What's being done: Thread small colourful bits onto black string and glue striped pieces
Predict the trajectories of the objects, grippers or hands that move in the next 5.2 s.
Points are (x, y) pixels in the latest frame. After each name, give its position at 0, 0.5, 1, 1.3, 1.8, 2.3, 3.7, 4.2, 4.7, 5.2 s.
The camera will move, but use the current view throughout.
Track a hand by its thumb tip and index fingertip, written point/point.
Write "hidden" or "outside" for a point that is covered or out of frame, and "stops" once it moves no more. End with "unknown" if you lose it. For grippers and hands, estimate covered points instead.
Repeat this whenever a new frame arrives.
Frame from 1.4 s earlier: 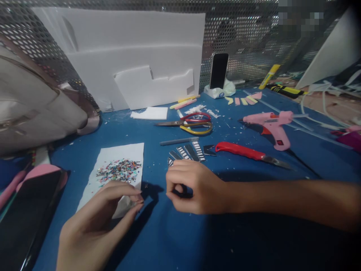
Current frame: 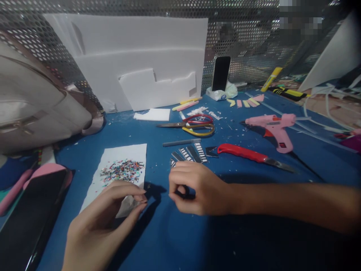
black string: hidden (164, 207) (164, 203) (165, 201) (165, 202) (163, 203) hidden (168, 201) stops
tiny colourful bead: (146, 201) (156, 207) (151, 204) (151, 204) (153, 202) (153, 205) hidden hidden hidden hidden
left hand: (141, 203)/(143, 197) (149, 210)/(153, 204) (144, 206)/(149, 200) (143, 209)/(147, 202) (142, 208)/(148, 201) (143, 209)/(146, 204) (163, 199)/(166, 199) (169, 177)/(169, 177) (134, 140)/(128, 139) (142, 163)/(136, 164)
right hand: (176, 196)/(180, 199) (171, 204)/(178, 207) (173, 204)/(180, 206) (174, 204)/(180, 206) (174, 204)/(180, 206) (169, 201)/(173, 202) (162, 211)/(164, 202) (166, 180)/(167, 179) (133, 151)/(141, 152) (132, 148)/(136, 140)

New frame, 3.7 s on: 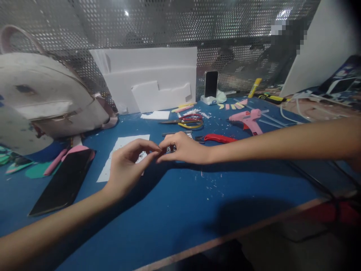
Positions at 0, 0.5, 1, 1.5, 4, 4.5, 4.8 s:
left hand: (157, 153)/(159, 152) (161, 134)/(160, 133) (142, 113)/(139, 111) (146, 127)/(142, 127) unknown
right hand: (157, 163)/(158, 160) (159, 138)/(161, 142) (141, 119)/(145, 122) (141, 112)/(143, 112) (166, 155)/(164, 157) (167, 160)/(166, 162) (167, 160)/(166, 160)

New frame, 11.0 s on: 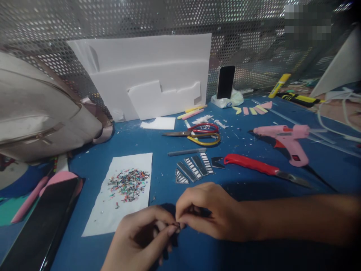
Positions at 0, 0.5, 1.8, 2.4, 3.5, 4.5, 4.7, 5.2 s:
black string: (191, 215) (191, 215) (191, 215) (191, 215) (191, 215) (191, 215) (191, 215) (195, 227)
left hand: (178, 226)/(178, 232) (178, 225)/(178, 233) (181, 228)/(179, 238) (176, 222)/(180, 237) (176, 222)/(177, 237) (177, 224)/(176, 238) (176, 220)/(177, 236) (176, 222)/(176, 239)
right hand: (181, 221)/(177, 220) (181, 223)/(177, 222) (178, 226)/(175, 230) (178, 226)/(173, 227) unknown

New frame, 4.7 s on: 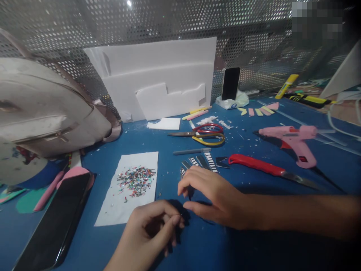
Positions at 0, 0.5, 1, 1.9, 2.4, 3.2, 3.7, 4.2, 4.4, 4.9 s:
black string: (195, 212) (199, 221) (199, 226) hidden hidden hidden (212, 232) (210, 229) (210, 228) (212, 231)
right hand: (185, 204)/(182, 197) (186, 210)/(192, 212) (191, 214)/(194, 217) (187, 224)/(186, 220) (187, 216)/(186, 217) (188, 231)/(186, 227) (187, 232)/(185, 231) (187, 222)/(186, 226) stops

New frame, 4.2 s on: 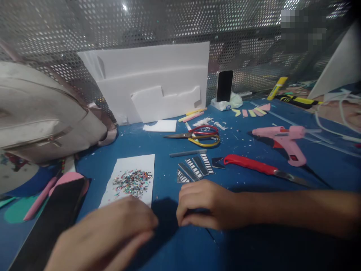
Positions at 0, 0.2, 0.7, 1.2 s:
left hand: (145, 232)/(155, 226) (126, 185)/(129, 178) (128, 192)/(132, 194) (124, 189)/(127, 192)

